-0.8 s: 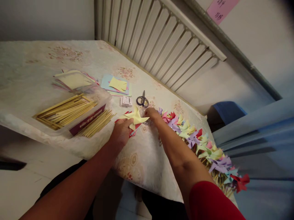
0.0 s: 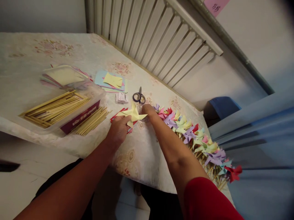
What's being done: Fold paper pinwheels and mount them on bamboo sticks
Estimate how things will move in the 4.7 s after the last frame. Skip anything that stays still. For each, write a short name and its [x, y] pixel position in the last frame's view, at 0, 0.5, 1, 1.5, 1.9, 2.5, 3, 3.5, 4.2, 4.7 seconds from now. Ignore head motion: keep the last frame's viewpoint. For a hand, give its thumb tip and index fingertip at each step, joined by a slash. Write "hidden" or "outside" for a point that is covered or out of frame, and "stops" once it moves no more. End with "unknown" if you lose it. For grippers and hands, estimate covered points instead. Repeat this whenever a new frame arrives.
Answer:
yellow paper pinwheel: [134, 114] [135, 115] [141, 119] [150, 124] [154, 126] stops
left hand: [134, 115]/[135, 116] [135, 115]/[135, 117] [141, 120]/[141, 121] [150, 125]/[149, 127] [153, 127]/[152, 129] [153, 127]/[152, 129] [152, 127]/[151, 128] [151, 127]/[151, 127] [152, 127]/[150, 128] [152, 128]/[150, 130]

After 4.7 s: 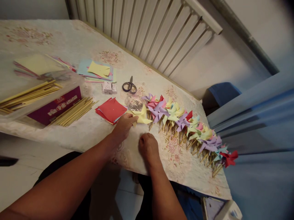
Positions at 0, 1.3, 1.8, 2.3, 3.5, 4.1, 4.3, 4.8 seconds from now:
yellow paper pinwheel: [142, 116] [150, 122] [150, 122] [149, 123] [151, 123] [150, 125] stops
left hand: [139, 117]/[138, 119] [148, 126]/[144, 128] [148, 126]/[142, 128] [147, 126]/[142, 128] [146, 127]/[142, 130] [144, 127]/[143, 130] [143, 128]/[143, 131] [142, 128]/[141, 131]
right hand: [142, 138]/[140, 140] [149, 127]/[148, 130] [149, 127]/[147, 130] [149, 127]/[147, 130] [149, 128]/[147, 131] [149, 128]/[147, 131] stops

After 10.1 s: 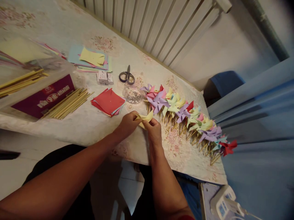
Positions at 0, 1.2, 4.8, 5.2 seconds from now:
right hand: [142, 120]/[142, 122] [144, 122]/[142, 119] [65, 110]/[69, 111] [27, 119]/[35, 126]

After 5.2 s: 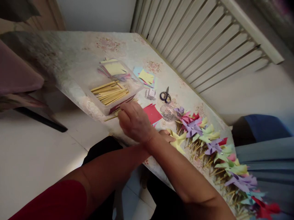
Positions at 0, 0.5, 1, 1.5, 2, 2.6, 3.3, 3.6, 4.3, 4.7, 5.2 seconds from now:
bamboo stick: [113, 117] [186, 137] [195, 140] [198, 141] [195, 140] stops
right hand: [121, 115]/[117, 120] [185, 141]/[185, 130] [196, 139]/[194, 137] [200, 139]/[196, 141] [196, 139]/[195, 137] [198, 139]/[194, 137] [200, 139]/[196, 139] [199, 140]/[195, 137] [198, 139]/[194, 137] stops

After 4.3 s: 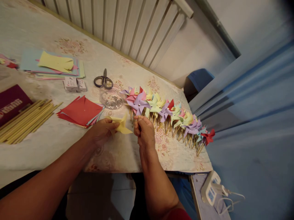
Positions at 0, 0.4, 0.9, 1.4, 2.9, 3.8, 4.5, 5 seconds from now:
yellow paper pinwheel: [121, 125] [121, 124] [121, 124] [121, 124] [83, 202] hidden [73, 204] [73, 207]
left hand: [123, 124]/[121, 123] [122, 124]/[120, 122] [122, 124]/[122, 122] [122, 123]/[121, 121] [89, 204]/[90, 188] unknown
right hand: [138, 118]/[135, 118] [138, 119]/[135, 117] [138, 119]/[136, 117] [139, 118]/[135, 118] outside/[169, 219] outside outside outside/[168, 215]

